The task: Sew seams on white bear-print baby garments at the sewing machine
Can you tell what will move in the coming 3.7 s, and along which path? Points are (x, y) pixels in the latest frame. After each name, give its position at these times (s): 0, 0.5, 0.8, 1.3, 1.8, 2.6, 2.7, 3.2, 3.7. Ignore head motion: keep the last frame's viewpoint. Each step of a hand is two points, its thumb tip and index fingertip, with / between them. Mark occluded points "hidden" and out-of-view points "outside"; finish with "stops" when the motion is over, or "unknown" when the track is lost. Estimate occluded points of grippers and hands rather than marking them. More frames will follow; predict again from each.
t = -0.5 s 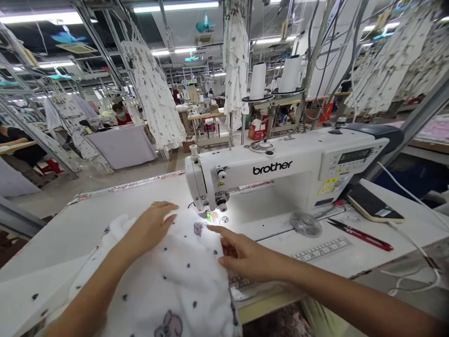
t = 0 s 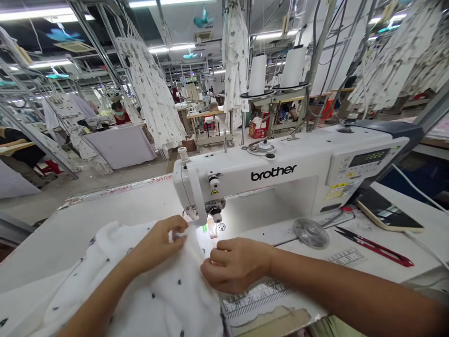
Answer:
white bear-print baby garment: (137, 286) (148, 271) (145, 265) (144, 266) (140, 271) (143, 272) (144, 270) (146, 270) (148, 266)
right hand: (211, 275)/(214, 270) (211, 264)/(213, 267) (212, 278)/(215, 278) (213, 281)/(211, 281) (216, 256)/(206, 254) (212, 258)/(214, 256) (212, 258)/(213, 255) (213, 251)/(211, 245) (212, 246)/(213, 240)

